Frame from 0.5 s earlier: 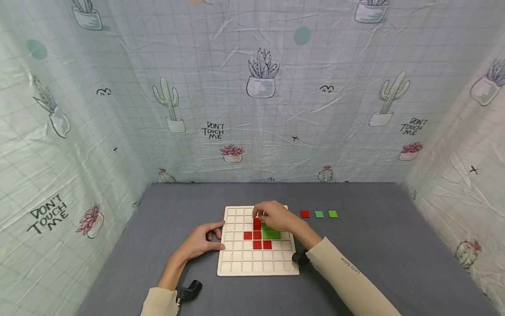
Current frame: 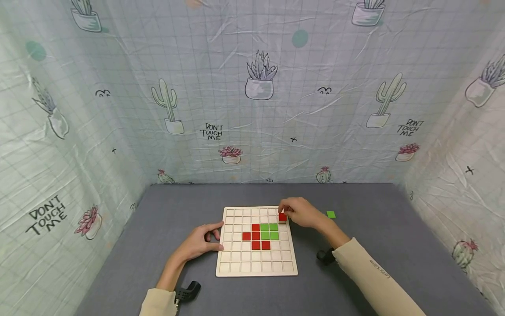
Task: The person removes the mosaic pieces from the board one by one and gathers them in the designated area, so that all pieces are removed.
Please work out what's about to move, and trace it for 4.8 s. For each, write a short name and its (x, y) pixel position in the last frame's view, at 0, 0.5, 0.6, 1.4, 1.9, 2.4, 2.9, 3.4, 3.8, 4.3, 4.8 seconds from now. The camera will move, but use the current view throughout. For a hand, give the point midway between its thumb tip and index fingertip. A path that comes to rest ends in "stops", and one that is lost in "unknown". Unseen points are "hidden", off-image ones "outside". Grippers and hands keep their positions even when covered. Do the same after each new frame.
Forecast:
red square mosaic tile: (282, 218) (312, 215) (317, 215) (345, 215) stops
right hand: (280, 213) (311, 211) (316, 211) (344, 211) (342, 215) (342, 216) (342, 216) (342, 216) (342, 215) (339, 212) (320, 207)

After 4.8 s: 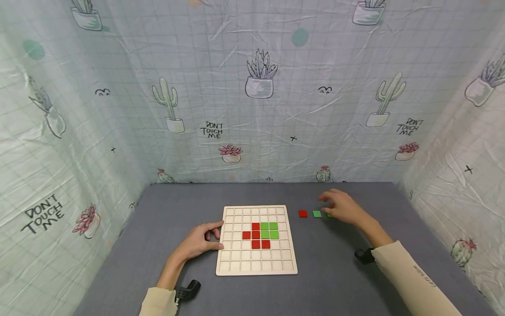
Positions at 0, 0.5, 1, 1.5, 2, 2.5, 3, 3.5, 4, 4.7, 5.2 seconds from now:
right hand: (320, 206) (298, 209) (282, 212) (265, 218) (250, 228) (244, 235) (243, 238) (242, 238) (243, 239) (243, 236) (244, 232)

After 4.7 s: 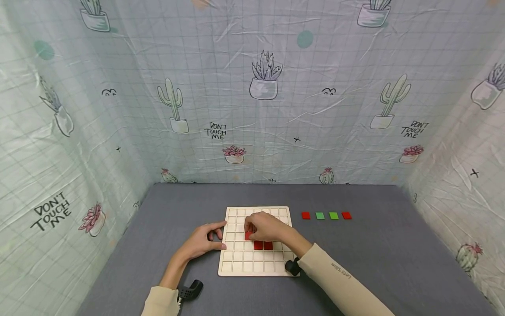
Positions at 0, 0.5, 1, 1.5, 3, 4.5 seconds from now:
red square mosaic tile: (249, 236) (249, 235) (253, 232) (275, 224) (310, 227) (308, 227)
right hand: (246, 236) (247, 232) (251, 229) (274, 221) (309, 226) (306, 228)

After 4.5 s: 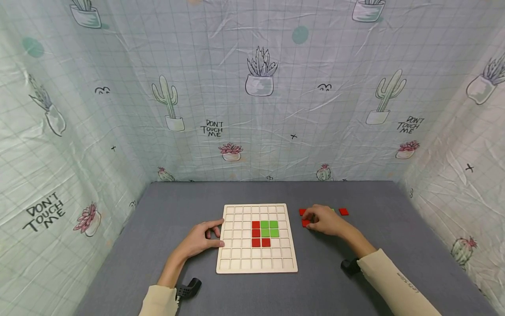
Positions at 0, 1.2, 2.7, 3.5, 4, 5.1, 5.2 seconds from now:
right hand: (304, 225) (287, 219) (252, 224) stops

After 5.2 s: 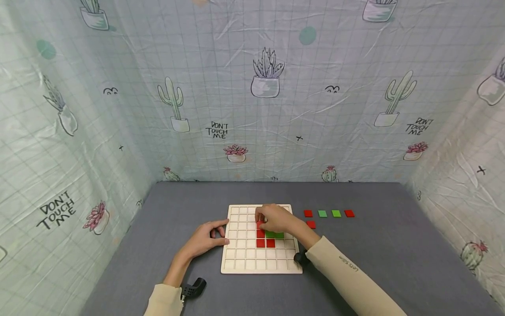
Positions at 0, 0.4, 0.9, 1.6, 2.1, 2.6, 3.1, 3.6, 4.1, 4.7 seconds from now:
red square mosaic tile: (260, 226) (260, 225) (260, 225) (260, 226) (260, 226) (260, 225) (262, 222) (275, 218) (297, 218) (322, 221)
right hand: (256, 226) (256, 226) (256, 227) (256, 227) (256, 227) (256, 224) (258, 221) (272, 216) (296, 216) (321, 218)

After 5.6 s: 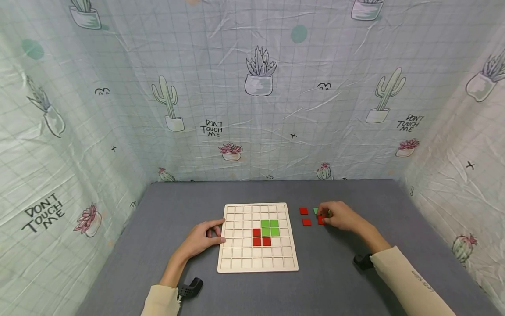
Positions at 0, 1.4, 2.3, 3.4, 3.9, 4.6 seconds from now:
right hand: (320, 220) (318, 224) (313, 220) (276, 220) (264, 226) (254, 232)

